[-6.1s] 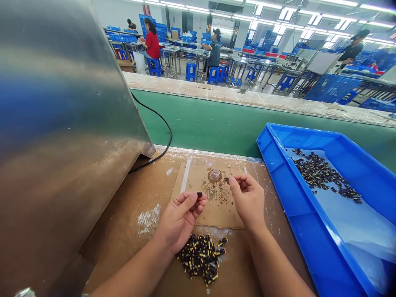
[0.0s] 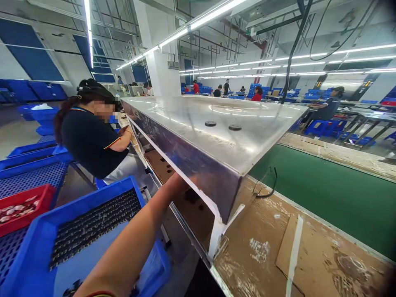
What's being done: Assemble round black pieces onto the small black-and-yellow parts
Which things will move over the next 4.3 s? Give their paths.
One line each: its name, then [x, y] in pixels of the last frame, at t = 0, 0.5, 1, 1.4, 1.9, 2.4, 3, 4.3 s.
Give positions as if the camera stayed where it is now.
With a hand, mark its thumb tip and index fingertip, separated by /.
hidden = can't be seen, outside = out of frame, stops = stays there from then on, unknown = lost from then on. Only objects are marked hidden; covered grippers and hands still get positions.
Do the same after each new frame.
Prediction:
round black piece: hidden hidden hidden [366, 294] outside outside [337, 263] [352, 273]
small black-and-yellow part: hidden outside [368, 264] [363, 261] [363, 260] [372, 266] [370, 269] [371, 294]

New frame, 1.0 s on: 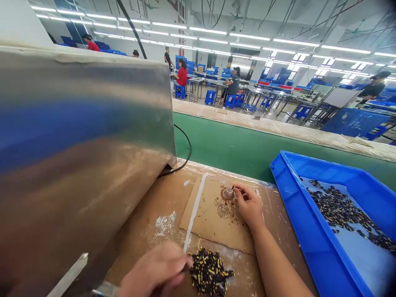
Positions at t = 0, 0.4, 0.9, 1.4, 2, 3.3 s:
round black piece: hidden [219, 214] [221, 217] [221, 216] [208, 202] [214, 204]
small black-and-yellow part: [233, 188] [231, 187] [231, 187] [235, 187] [234, 190] [223, 211]
right hand: [236, 189]/[233, 186] [235, 189]/[230, 186] [234, 189]/[230, 186] [237, 187]/[236, 187] [238, 189]/[238, 189] [224, 217]/[224, 213]

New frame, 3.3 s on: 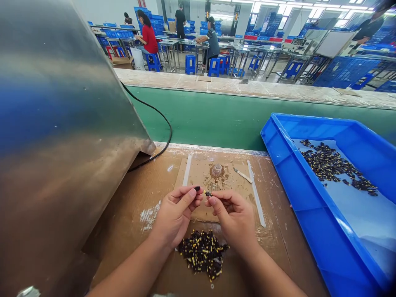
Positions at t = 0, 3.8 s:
right hand: [210, 201]/[210, 197] outside

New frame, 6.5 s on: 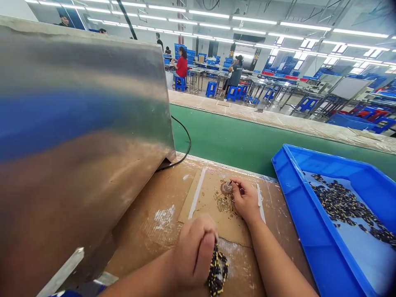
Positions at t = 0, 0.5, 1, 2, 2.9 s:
small black-and-yellow part: [231, 182] [231, 182] [234, 183] [238, 190] [225, 206]
left hand: [206, 238]/[212, 248] [211, 197]/[212, 207] [213, 194]/[212, 201] [210, 193]/[210, 197] [219, 202]/[216, 202]
right hand: [234, 184]/[230, 180] [234, 183]/[230, 180] [237, 183]/[237, 182] [241, 190]/[240, 190] [227, 210]/[225, 204]

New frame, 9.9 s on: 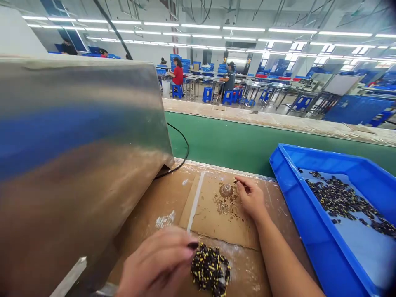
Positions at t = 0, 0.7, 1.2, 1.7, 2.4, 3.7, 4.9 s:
round black piece: [193, 245] [211, 203] [213, 204] [212, 203] [207, 198] [215, 205] [216, 207]
small black-and-yellow part: [236, 181] [229, 184] [229, 183] [233, 185] [240, 184] [224, 211] [219, 211]
left hand: [197, 244]/[203, 247] [213, 204]/[211, 201] [214, 204]/[213, 201] [212, 202]/[212, 201] [208, 198]/[206, 200] [216, 207]/[214, 207] [217, 209]/[214, 208]
right hand: [239, 183]/[236, 178] [232, 184]/[225, 181] [232, 183]/[227, 180] [236, 184]/[235, 183] [242, 185]/[240, 183] [228, 213]/[226, 209] [223, 220]/[220, 210]

